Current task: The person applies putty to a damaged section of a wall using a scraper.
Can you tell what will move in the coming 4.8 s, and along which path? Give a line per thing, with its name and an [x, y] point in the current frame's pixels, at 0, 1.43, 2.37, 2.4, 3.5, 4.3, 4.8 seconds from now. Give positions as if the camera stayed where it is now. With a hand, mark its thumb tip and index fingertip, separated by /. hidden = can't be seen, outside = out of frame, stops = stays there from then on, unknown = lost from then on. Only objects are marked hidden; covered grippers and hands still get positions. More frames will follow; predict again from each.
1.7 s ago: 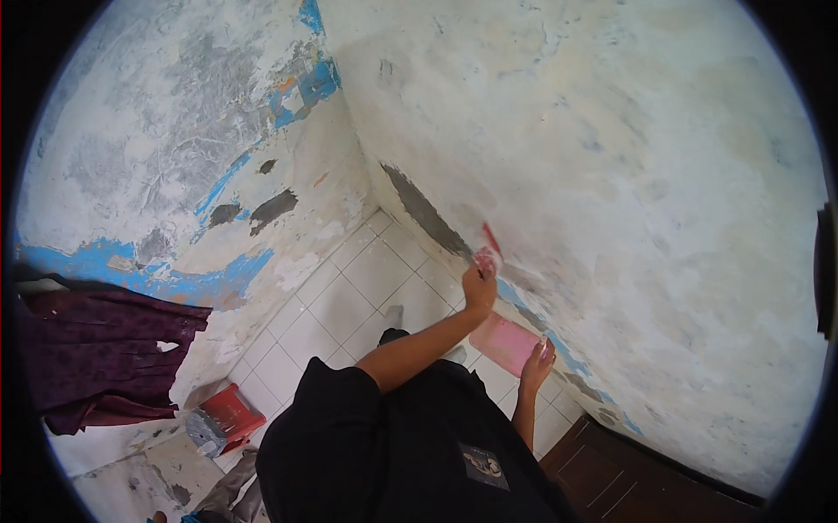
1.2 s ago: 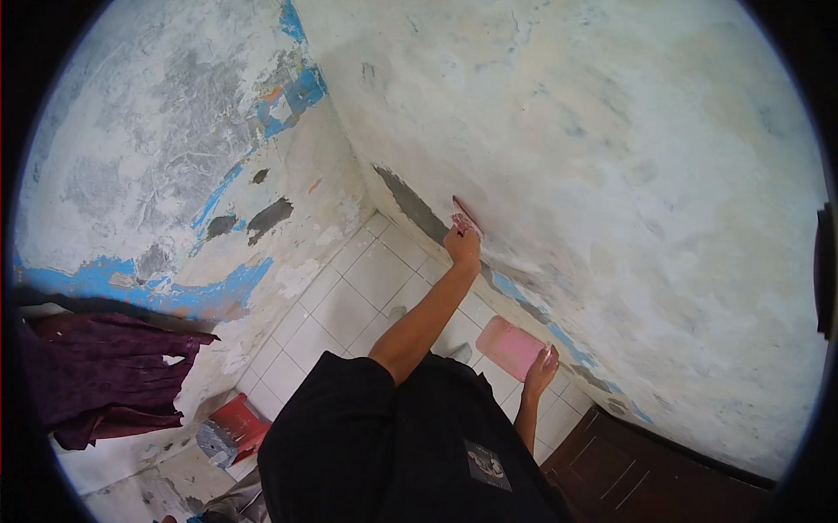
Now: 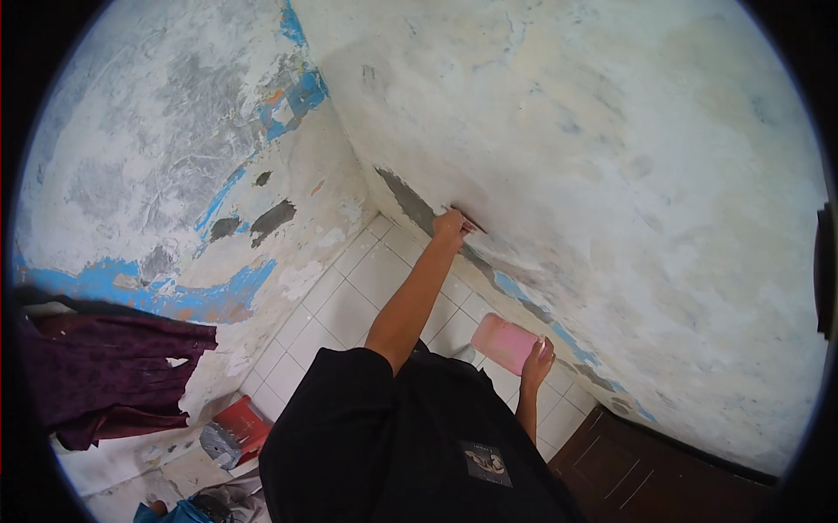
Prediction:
red putty scraper: [466, 221] [495, 233] [479, 275] [477, 279] [500, 310] [489, 312] [483, 272]
pink plastic putty tub: [507, 344] [513, 350] [509, 327] [507, 326] [508, 300] [514, 304] [529, 342]
left hand: [456, 215]/[461, 215] [496, 232]/[498, 226] [471, 276]/[469, 274] [467, 280]/[464, 278] [481, 305]/[490, 303] [478, 307]/[490, 305] [478, 278]/[480, 266]
right hand: [538, 337]/[543, 335] [544, 345]/[549, 343] [543, 328]/[548, 323] [542, 326]/[546, 321] [537, 308]/[545, 295] [547, 307]/[553, 300] [562, 346]/[569, 339]

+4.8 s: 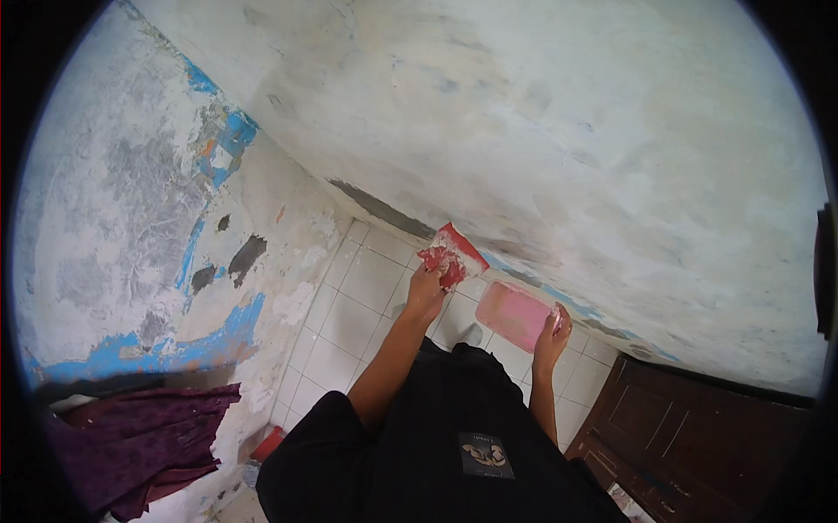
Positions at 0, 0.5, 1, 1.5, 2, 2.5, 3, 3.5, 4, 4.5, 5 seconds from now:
red putty scraper: [453, 256] [481, 235] [509, 243] [476, 230] [479, 224] [482, 255] [484, 226] [481, 251] [521, 259] [497, 239] [501, 237]
pink plastic putty tub: [517, 316] [540, 317] [550, 325] [541, 332] [548, 334] [543, 334] [539, 337] [539, 336] [546, 346] stops
left hand: [448, 263]/[449, 251] [487, 246]/[489, 244] [517, 264]/[511, 249] [485, 238]/[486, 232] [495, 241]/[490, 231] [488, 261]/[491, 257] [495, 238]/[497, 233] [488, 259]/[489, 256] [524, 277]/[519, 263] [504, 248]/[503, 241] [512, 247]/[510, 239]
right hand: [552, 314]/[559, 305] [573, 316]/[578, 308] [580, 319]/[583, 312] [571, 325]/[576, 318] [578, 330]/[583, 324] [572, 328]/[577, 322] [569, 331]/[574, 325] [569, 329]/[574, 322] [574, 339]/[579, 334] stops

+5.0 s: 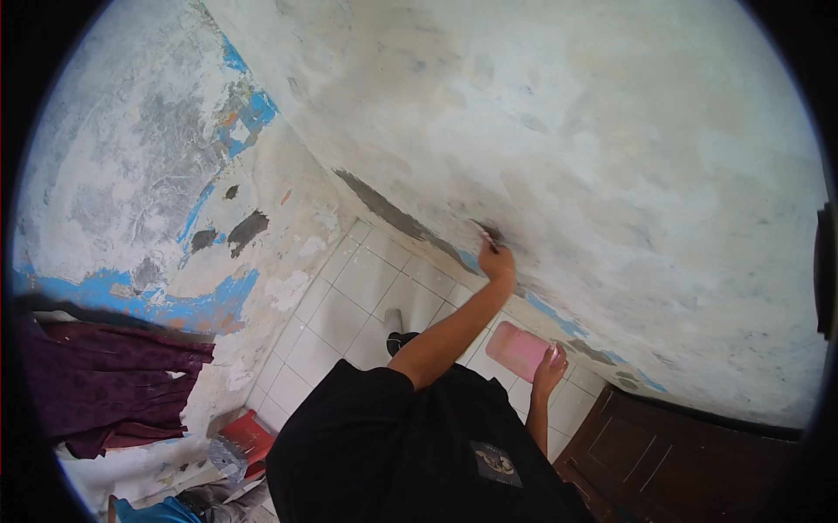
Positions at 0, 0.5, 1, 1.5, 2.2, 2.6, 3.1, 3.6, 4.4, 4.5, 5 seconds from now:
red putty scraper: [490, 235] [476, 240] [439, 185] [484, 231] [453, 203] [412, 184] [438, 199] [412, 152] [447, 281] [451, 295] [462, 298]
pink plastic putty tub: [521, 352] [519, 356] [521, 357] [517, 358] [512, 352] [519, 352] [524, 370] [512, 348] [488, 321] [485, 317] [477, 307]
left hand: [499, 246]/[498, 238] [468, 232]/[469, 229] [437, 197]/[439, 187] [476, 249]/[469, 228] [443, 194]/[445, 192] [411, 192]/[413, 188] [428, 192]/[431, 190] [419, 169]/[419, 166] [432, 281]/[435, 275] [436, 294]/[443, 287] [446, 300]/[455, 297]
right hand: [552, 349]/[559, 346] [547, 350]/[554, 348] [549, 353]/[556, 351] [546, 351]/[552, 349] [542, 347]/[549, 345] [547, 347]/[554, 345] [553, 369]/[558, 368] [539, 341]/[547, 338] unknown

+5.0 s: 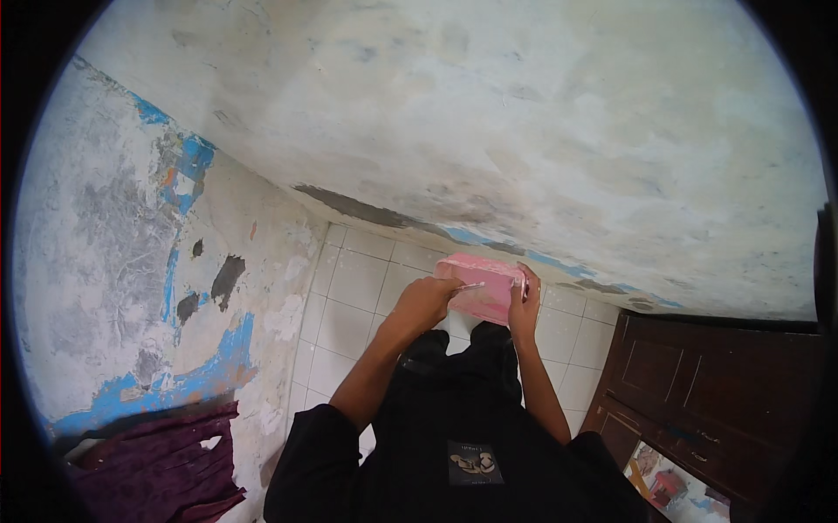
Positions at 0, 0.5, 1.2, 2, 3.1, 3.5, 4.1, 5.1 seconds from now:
red putty scraper: [467, 286] [479, 285] [484, 285] [494, 301] [488, 235] [521, 218] [485, 241] [508, 217]
pink plastic putty tub: [483, 288] [488, 282] [487, 281] [497, 289] [560, 304] [581, 320] [577, 322] [575, 337]
left hand: [453, 294]/[460, 288] [460, 290]/[468, 286] [469, 286]/[473, 285] [479, 300]/[484, 298] [494, 245]/[487, 236] [530, 228]/[507, 213] [499, 244]/[479, 234] [519, 233]/[500, 219]
right hand: [516, 281]/[521, 265] [524, 277]/[528, 260] [520, 276]/[524, 259] [530, 283]/[534, 267] [588, 289]/[595, 279] [602, 306]/[608, 296] [599, 306]/[604, 298] [595, 319]/[600, 312]

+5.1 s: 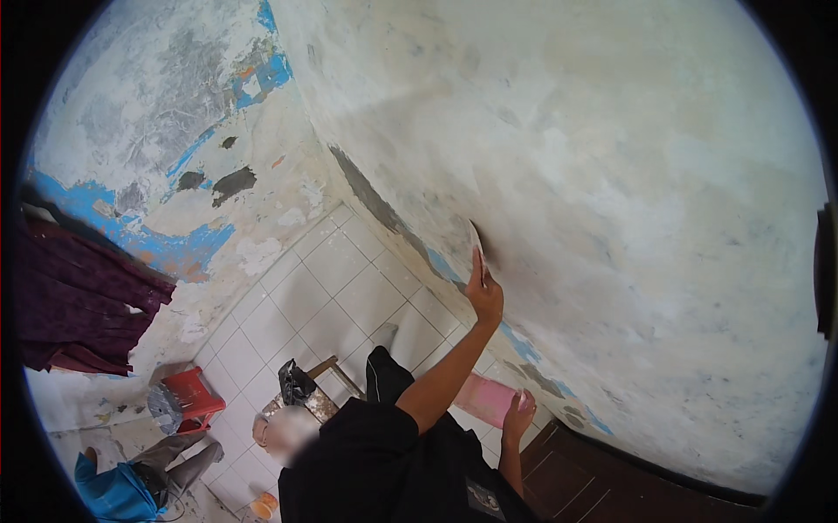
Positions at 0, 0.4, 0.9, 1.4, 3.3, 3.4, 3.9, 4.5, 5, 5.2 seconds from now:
red putty scraper: [479, 251] [469, 273] [505, 299] [494, 246] [476, 291] [468, 289] [475, 284] [526, 280] [474, 294] [486, 271]
pink plastic putty tub: [490, 400] [494, 396] [488, 410] hidden [488, 402] [485, 410] [493, 408] [500, 414] [488, 400] [488, 407]
left hand: [483, 270]/[472, 248] [478, 288]/[469, 265] [501, 314]/[495, 291] [501, 268]/[483, 242] [482, 307]/[481, 292] [468, 301]/[466, 290] [483, 298]/[478, 282] [537, 300]/[519, 274] [480, 299]/[468, 285] [493, 277]/[486, 268]

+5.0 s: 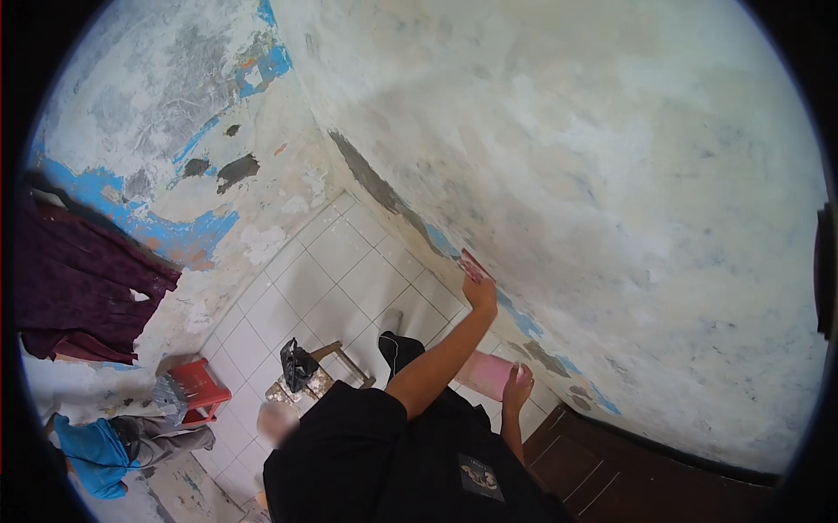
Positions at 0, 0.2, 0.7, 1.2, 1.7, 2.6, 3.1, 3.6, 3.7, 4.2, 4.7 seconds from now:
red putty scraper: [474, 267] [486, 245] [507, 261] [540, 271] [471, 237] [471, 301] [489, 306] [491, 307] [490, 308] [467, 300] [461, 275]
pink plastic putty tub: [490, 375] [490, 384] [501, 378] [503, 383] [492, 374] [509, 327] [505, 310] [504, 306] [504, 306] [498, 308] [506, 351]
left hand: [480, 272]/[468, 258] [492, 250]/[486, 242] [514, 281]/[505, 260] [546, 291]/[536, 266] [476, 244]/[472, 235] [455, 299]/[461, 289] [473, 302]/[482, 301] [474, 303]/[485, 303] [474, 303]/[487, 303] [454, 295]/[464, 294] [451, 279]/[455, 271]
right hand: [514, 365]/[523, 366] [515, 372]/[523, 374] [521, 366]/[529, 367] [523, 371]/[530, 372] [520, 372]/[528, 371] [537, 337]/[548, 329] [534, 323]/[549, 313] [535, 320]/[550, 311] [535, 320]/[549, 310] [527, 314]/[541, 308] [533, 357]/[546, 355]

